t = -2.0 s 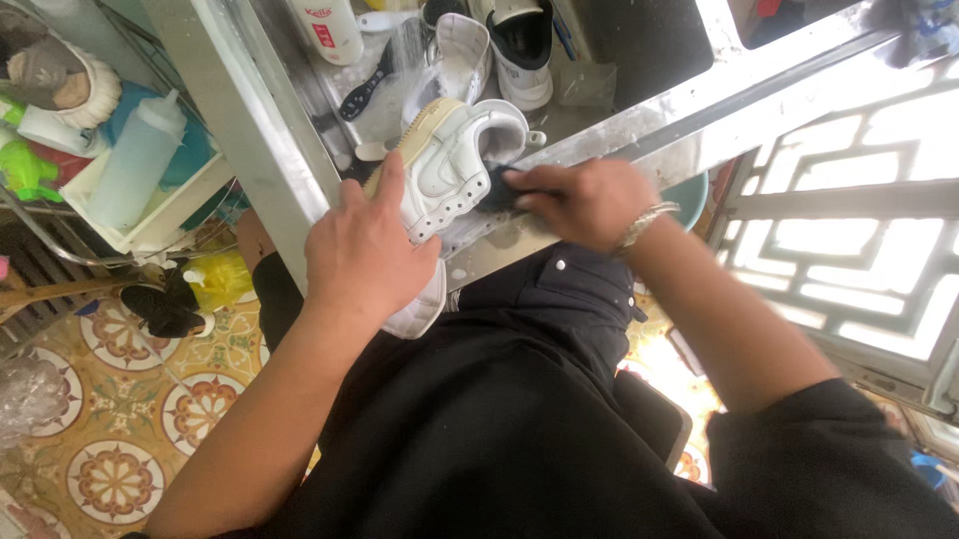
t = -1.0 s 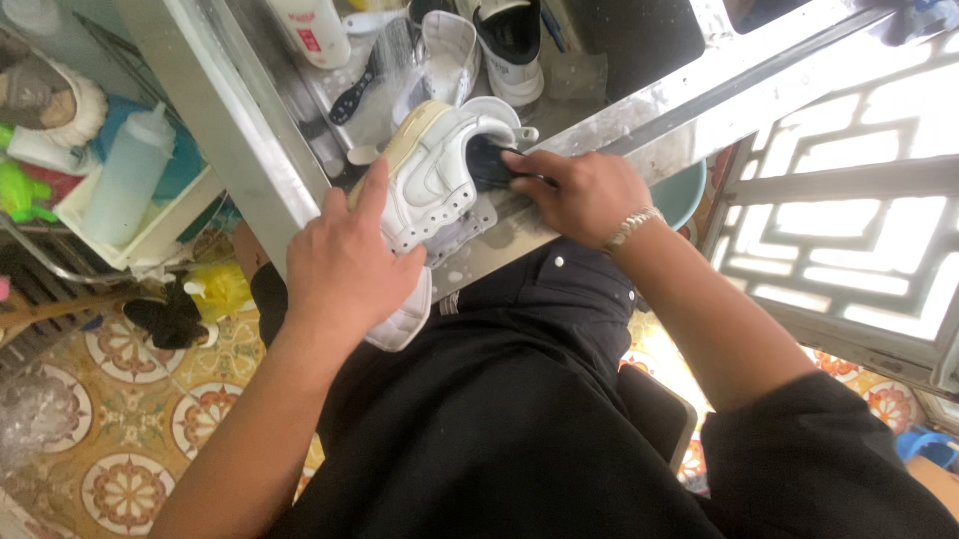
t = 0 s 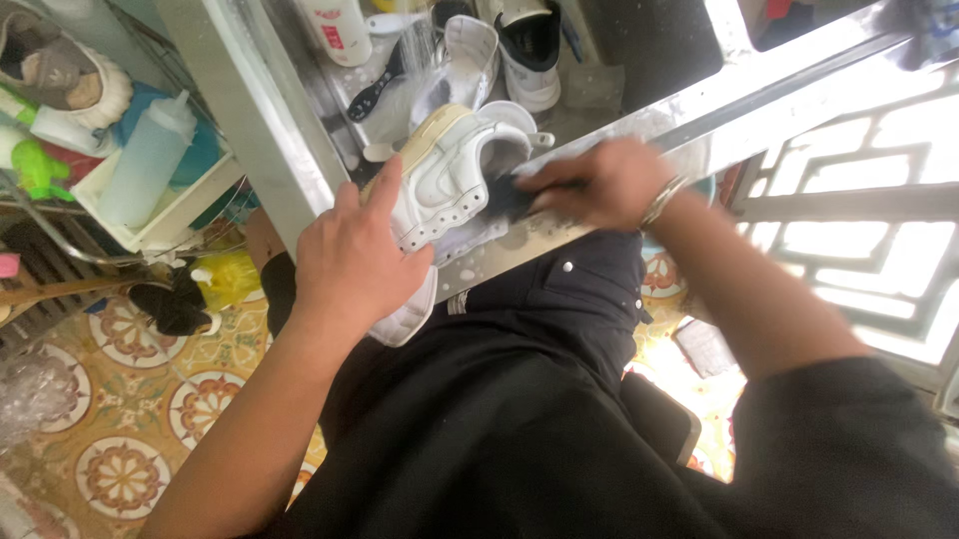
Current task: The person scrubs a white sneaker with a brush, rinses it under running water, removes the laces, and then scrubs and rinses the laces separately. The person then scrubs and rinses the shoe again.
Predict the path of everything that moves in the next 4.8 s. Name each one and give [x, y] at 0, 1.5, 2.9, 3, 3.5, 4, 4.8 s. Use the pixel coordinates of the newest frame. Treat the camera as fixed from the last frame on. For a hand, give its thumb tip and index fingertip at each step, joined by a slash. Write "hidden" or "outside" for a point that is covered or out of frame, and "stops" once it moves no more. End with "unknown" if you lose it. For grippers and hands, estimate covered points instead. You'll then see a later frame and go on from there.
white sneaker with cream sole: [437, 190] [445, 282] [436, 248] stops
black scrub brush: [509, 195] [464, 273] [411, 239] [400, 236] [423, 235] [416, 240] [427, 256]
left hand: [428, 252]/[393, 154] [417, 320]/[316, 212] [403, 299]/[382, 199] [404, 295]/[386, 207] [404, 301]/[385, 204] [405, 297]/[389, 214] [409, 298]/[387, 201]
right hand: [524, 213]/[512, 196] [511, 294]/[488, 269] [458, 251]/[439, 221] [440, 249]/[427, 217] [467, 249]/[426, 223] [447, 261]/[434, 231] [455, 270]/[445, 253]

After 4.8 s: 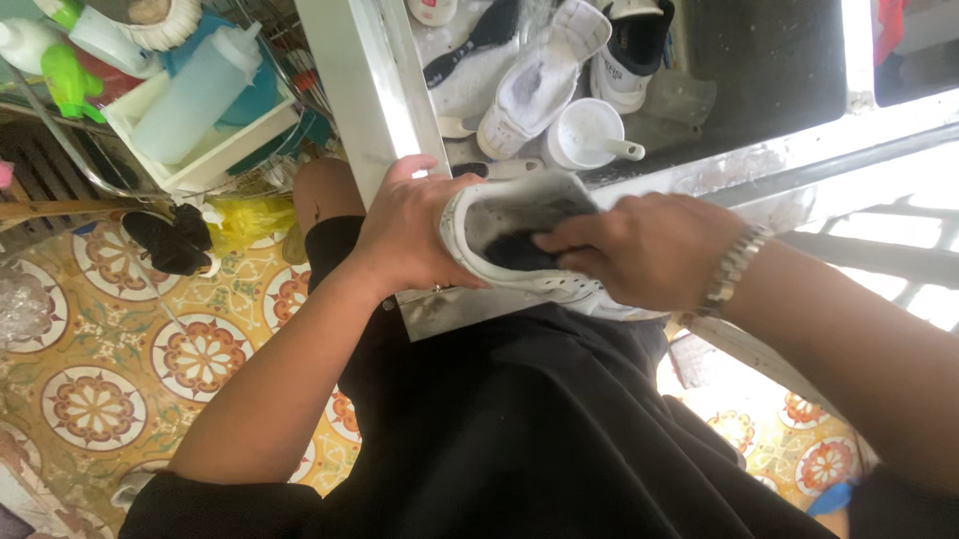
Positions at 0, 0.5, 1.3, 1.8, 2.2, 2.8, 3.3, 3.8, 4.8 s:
black scrub brush: [524, 250] [515, 244] [525, 238] [516, 240] [528, 247] [544, 259] [510, 246] [530, 247] [497, 231]
right hand: [559, 271]/[539, 249] [544, 266]/[524, 237] [573, 261]/[549, 227] [542, 261]/[526, 225] [553, 264]/[530, 242] [566, 271]/[546, 253] [554, 268]/[539, 241] [558, 264]/[542, 234] [535, 258]/[520, 230]

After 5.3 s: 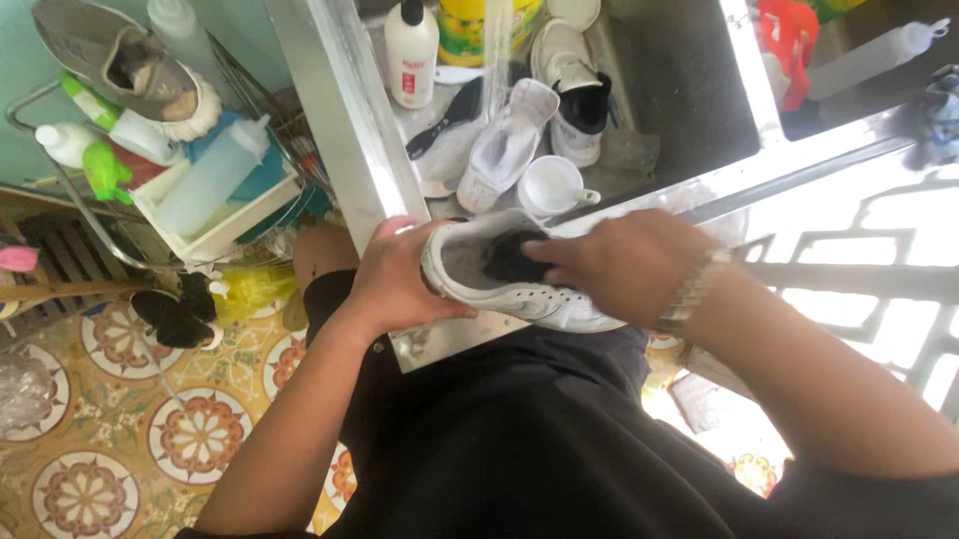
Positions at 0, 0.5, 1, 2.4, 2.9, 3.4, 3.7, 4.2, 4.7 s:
white sneaker with cream sole: [517, 277] [558, 264] [491, 135] [531, 97] stops
black scrub brush: [518, 258] [643, 153] [572, 193] [567, 204] stops
left hand: [469, 316]/[461, 230] [501, 316]/[481, 290] [487, 135]/[485, 129] [526, 70]/[511, 110] [524, 73]/[517, 86] [540, 84]/[506, 118] [549, 96]/[534, 100] [550, 108]/[530, 109] [545, 81]/[530, 96]
right hand: [561, 286]/[544, 254] [666, 193]/[655, 152] [558, 139]/[560, 149] [535, 97]/[541, 89] [538, 97]/[536, 89] [542, 95]/[533, 94] [551, 94]/[535, 100] [550, 91]/[535, 98] [547, 91]/[533, 93]

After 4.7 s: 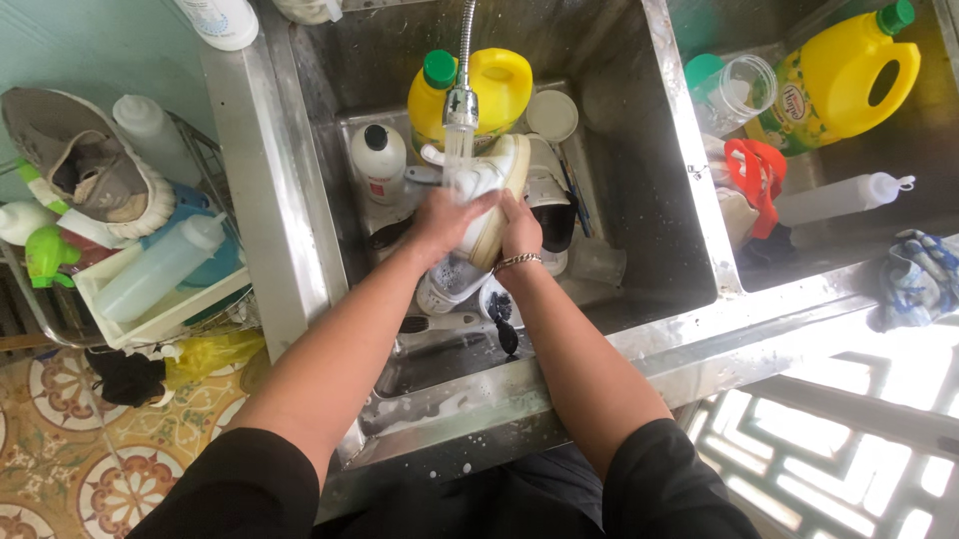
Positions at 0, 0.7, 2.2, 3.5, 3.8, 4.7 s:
white sneaker with cream sole: [489, 198] [487, 202] [548, 192] [464, 256] [464, 262] [464, 270]
left hand: [498, 195]/[488, 199] [500, 225]/[471, 226] [487, 220]/[500, 207] [460, 163]/[474, 164] [462, 175]/[474, 168] [475, 162]/[476, 185]
right hand: [510, 191]/[500, 185] [512, 196]/[494, 201] [535, 246]/[553, 214] [470, 267]/[458, 234] stops

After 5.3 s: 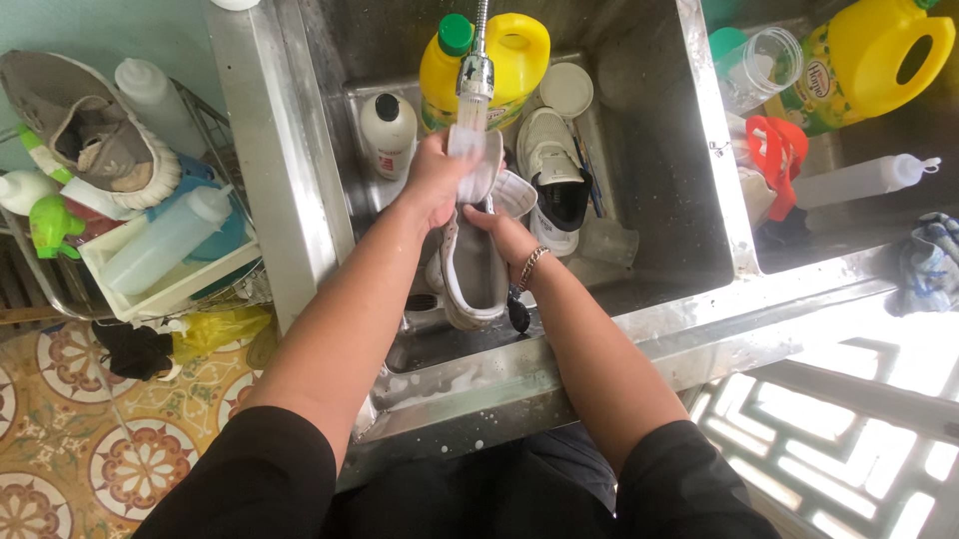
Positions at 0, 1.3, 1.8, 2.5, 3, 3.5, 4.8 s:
white sneaker with cream sole: [474, 240] [469, 247] [471, 247] [471, 248] [469, 247] [482, 216] [501, 168]
left hand: [481, 148]/[485, 132] [478, 128]/[482, 158] [479, 127]/[485, 141] [476, 131]/[482, 150] [481, 139]/[488, 157] [470, 162]/[489, 198] [459, 184]/[466, 157]
right hand: [466, 211]/[457, 212] [478, 215]/[466, 221] [473, 225]/[460, 209] [472, 223]/[462, 228] [472, 221]/[461, 229] [508, 195]/[501, 203] [491, 206]/[568, 156]

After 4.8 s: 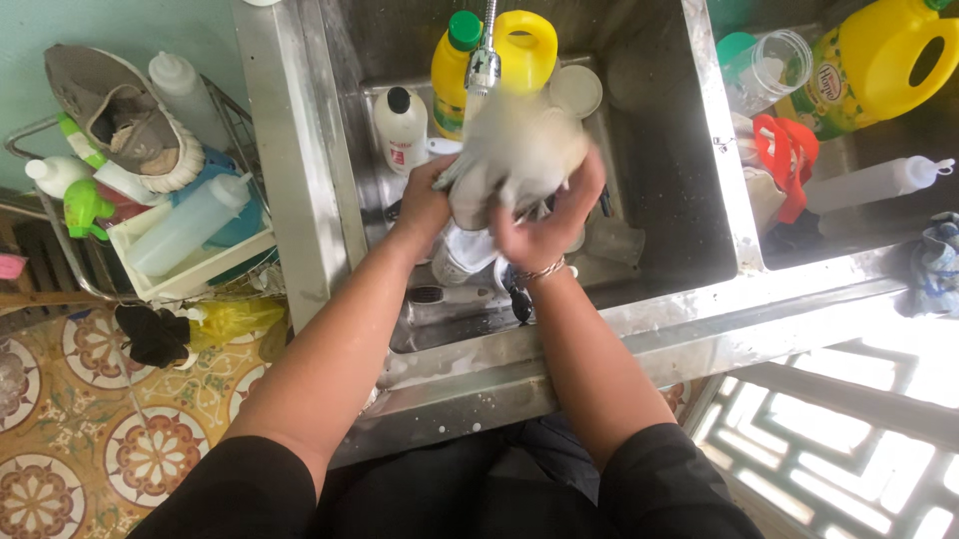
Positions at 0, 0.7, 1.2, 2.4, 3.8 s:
white sneaker with cream sole: [512, 157] [482, 198] [475, 194] [531, 162] [549, 157]
left hand: [473, 175]/[480, 151] [459, 193]/[455, 164] [437, 192]/[446, 156] [468, 166]/[469, 194] [474, 171]/[474, 187]
right hand: [502, 188]/[575, 141] [501, 160]/[488, 170] [486, 187]/[485, 179] [529, 166]/[576, 165] [552, 161]/[598, 168]

